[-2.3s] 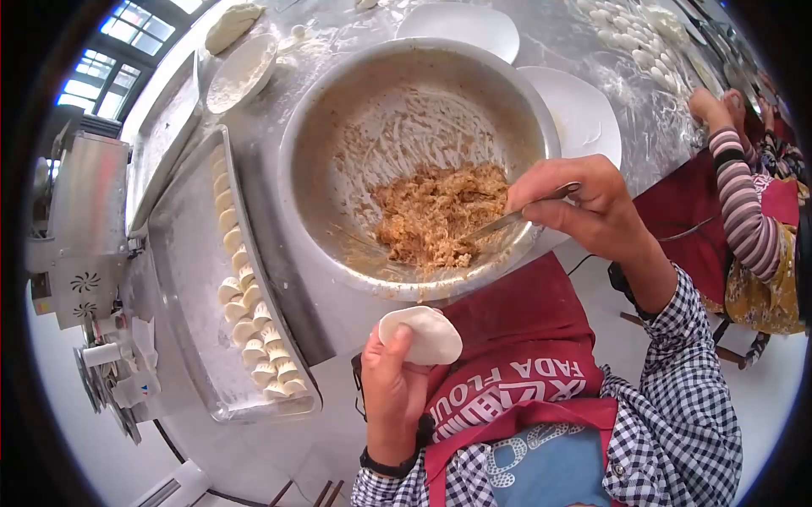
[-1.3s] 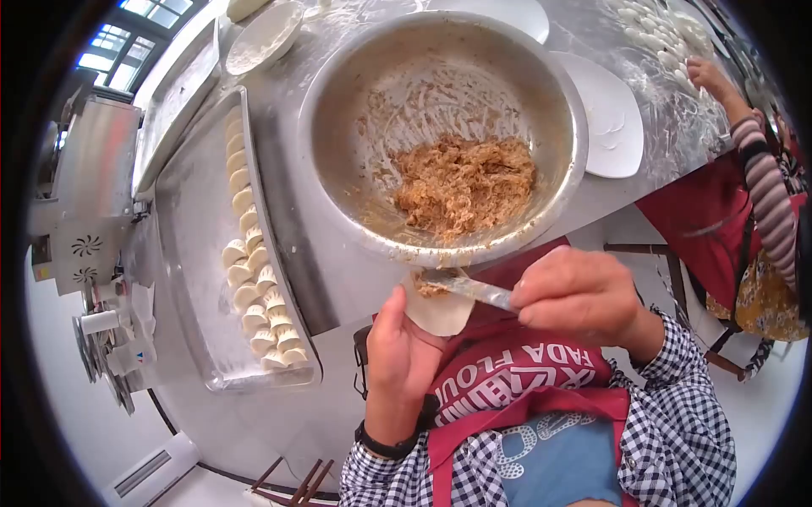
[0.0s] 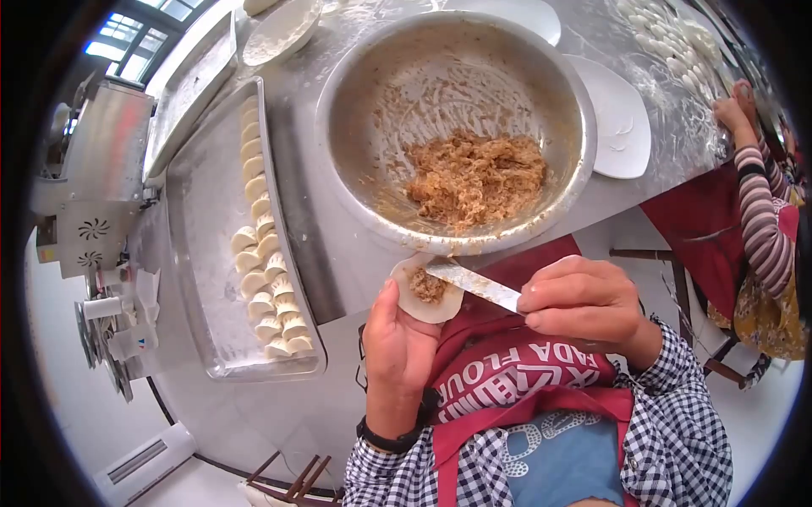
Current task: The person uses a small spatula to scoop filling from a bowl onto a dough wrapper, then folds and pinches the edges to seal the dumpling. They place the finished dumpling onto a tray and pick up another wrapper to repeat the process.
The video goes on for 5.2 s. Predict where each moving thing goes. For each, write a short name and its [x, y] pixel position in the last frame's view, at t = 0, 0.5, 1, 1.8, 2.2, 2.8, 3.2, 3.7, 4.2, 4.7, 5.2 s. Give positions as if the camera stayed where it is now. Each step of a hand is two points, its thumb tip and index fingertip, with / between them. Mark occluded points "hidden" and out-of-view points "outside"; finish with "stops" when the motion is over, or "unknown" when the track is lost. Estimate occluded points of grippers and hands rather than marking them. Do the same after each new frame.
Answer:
small metal spatula: [490, 290] [488, 295] [482, 300] [523, 280] [520, 274] [527, 269] [522, 274] [554, 187] [567, 194] stops
dumpling dough wrapper: [426, 288] [425, 288] [424, 288] [436, 294] [450, 303] [449, 299] [446, 299] [449, 297] [461, 303] [470, 300] [453, 283]
right hand: [542, 331]/[539, 317] [534, 332]/[529, 318] [529, 334]/[524, 321] [568, 268]/[558, 257] [565, 254]/[549, 247] [565, 250]/[553, 243] [562, 256]/[549, 247] [576, 215]/[573, 197] [507, 298]/[507, 287] [487, 300]/[496, 282] [491, 273]/[498, 250]

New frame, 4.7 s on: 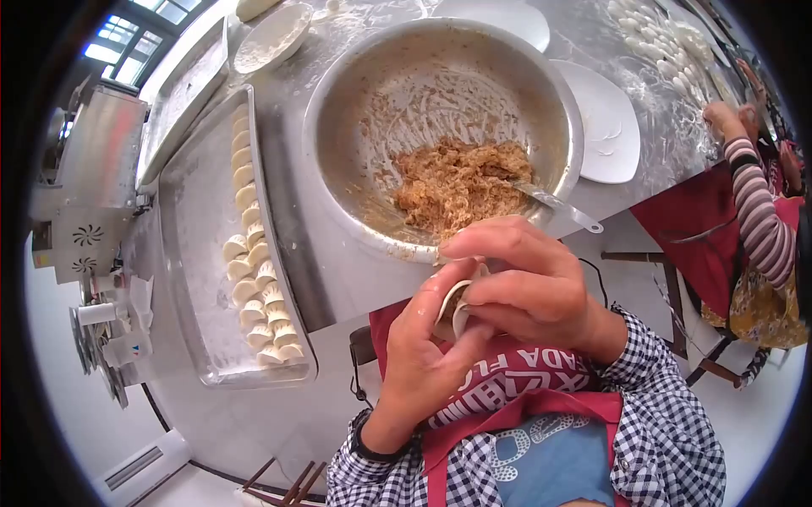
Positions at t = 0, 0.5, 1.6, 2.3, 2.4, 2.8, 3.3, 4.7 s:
dumpling dough wrapper: [454, 308] [436, 292] [437, 297] [434, 297] [435, 299] [441, 306] [438, 303] [459, 296]
left hand: [489, 324]/[468, 261] [455, 301]/[442, 259] [463, 302]/[442, 253] [461, 305]/[433, 256] [461, 307]/[437, 258] [466, 319]/[448, 261] [457, 313]/[438, 259] [464, 309]/[453, 259]
right hand: [471, 309]/[479, 290] [475, 281]/[481, 259] [457, 295]/[458, 258] [452, 296]/[461, 272] [454, 301]/[463, 277] [449, 307]/[459, 282] [450, 298]/[457, 282] [456, 310]/[460, 283]

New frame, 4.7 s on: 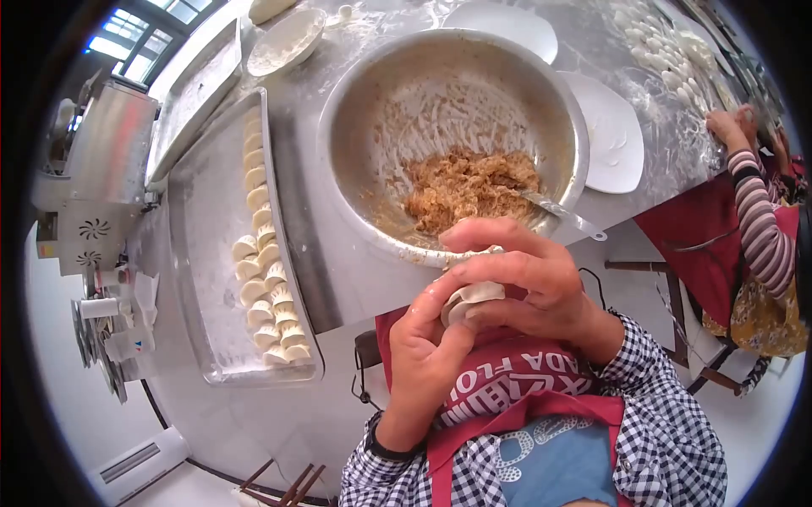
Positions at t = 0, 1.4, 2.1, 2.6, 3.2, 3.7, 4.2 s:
dumpling dough wrapper: [469, 299] [482, 289] [465, 283] [464, 285] [470, 297] [463, 284] [481, 301]
left hand: [473, 312]/[463, 264] [480, 302]/[470, 246] [477, 288]/[450, 235] [477, 291]/[456, 247] [484, 303]/[453, 250] [471, 291]/[464, 252] [480, 310]/[455, 254]
right hand: [466, 312]/[471, 286] [487, 287]/[492, 276] [482, 277]/[478, 263] [481, 286]/[484, 277] [485, 298]/[484, 288] [475, 292]/[477, 276] [484, 299]/[476, 282]

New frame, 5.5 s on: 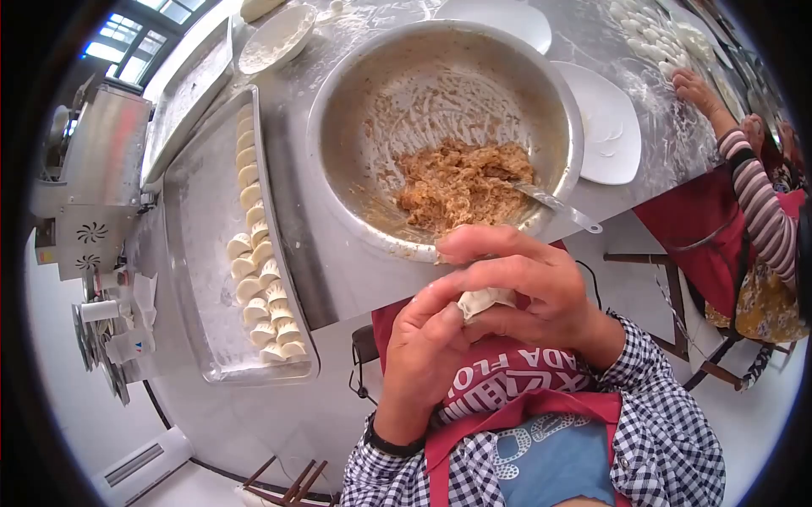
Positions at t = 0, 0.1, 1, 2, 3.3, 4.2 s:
dumpling dough wrapper: [483, 302] [483, 307] [501, 327] hidden hidden [492, 314]
left hand: [448, 308]/[475, 269] [453, 310]/[475, 272] [437, 299]/[482, 272] [467, 318]/[502, 287] [476, 317]/[511, 291] [453, 291]/[496, 265]
right hand: [464, 317]/[469, 292] [465, 321]/[467, 294] [474, 322]/[481, 303] [507, 343]/[508, 337] [509, 344]/[508, 338] [500, 323]/[504, 316]

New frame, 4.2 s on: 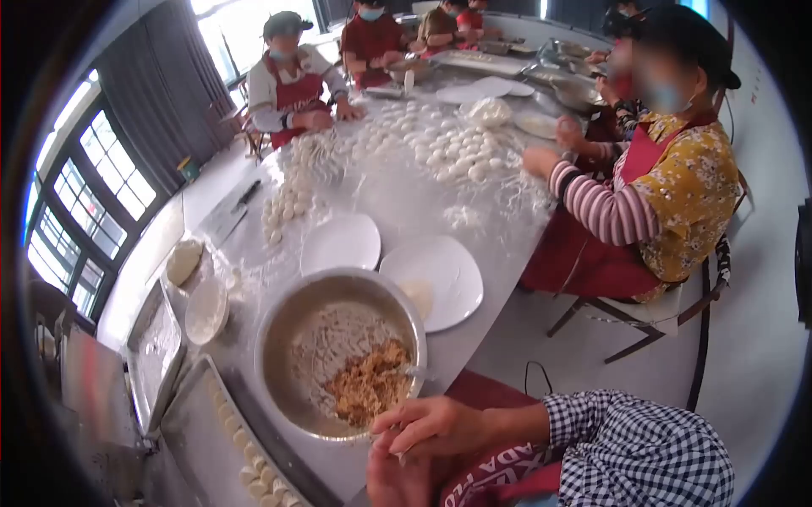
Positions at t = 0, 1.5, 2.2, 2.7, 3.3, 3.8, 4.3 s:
dumpling dough wrapper: [401, 452] [392, 426] [394, 425] [412, 428] stops
left hand: [373, 451]/[389, 427] [360, 436]/[386, 404] [364, 427]/[392, 395] [376, 421]/[412, 391] [381, 420]/[422, 396] [377, 422]/[418, 394] [374, 424]/[409, 392]
right hand: [408, 455]/[404, 451] [480, 245]/[486, 245] [404, 428]/[392, 419] [422, 435]/[417, 424] [426, 442]/[426, 429] [434, 443]/[425, 430] [410, 435]/[402, 422]

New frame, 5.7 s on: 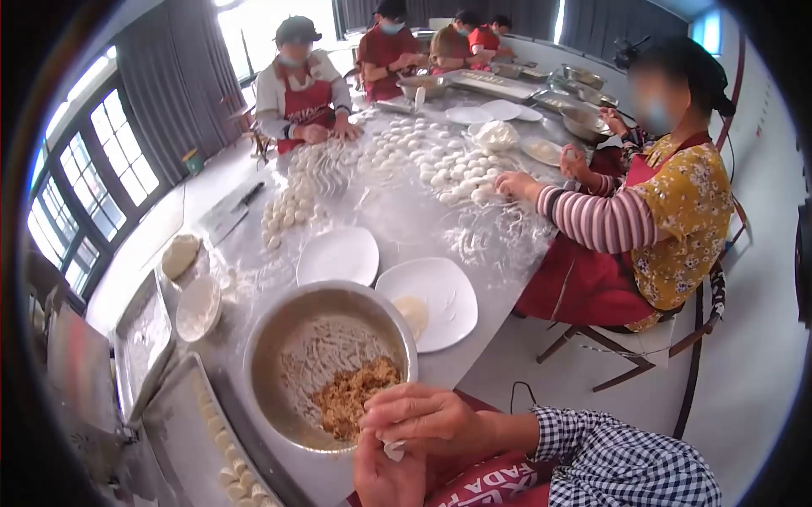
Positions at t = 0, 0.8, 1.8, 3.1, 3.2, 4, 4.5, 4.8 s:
dumpling dough wrapper: [395, 449] [393, 454] [390, 450] [404, 452] [402, 459] [415, 455] [420, 452] hidden
left hand: [360, 442]/[377, 422] [361, 438]/[378, 414] [360, 441]/[376, 423] [366, 446]/[401, 420] [364, 443]/[404, 418] [381, 446]/[417, 420] [389, 455]/[424, 428] [393, 451]/[431, 427]
right hand: [394, 444]/[389, 431] [391, 445]/[385, 436] [396, 457]/[381, 434] [414, 464]/[404, 453] [412, 468]/[403, 454] [424, 468]/[420, 458] stops

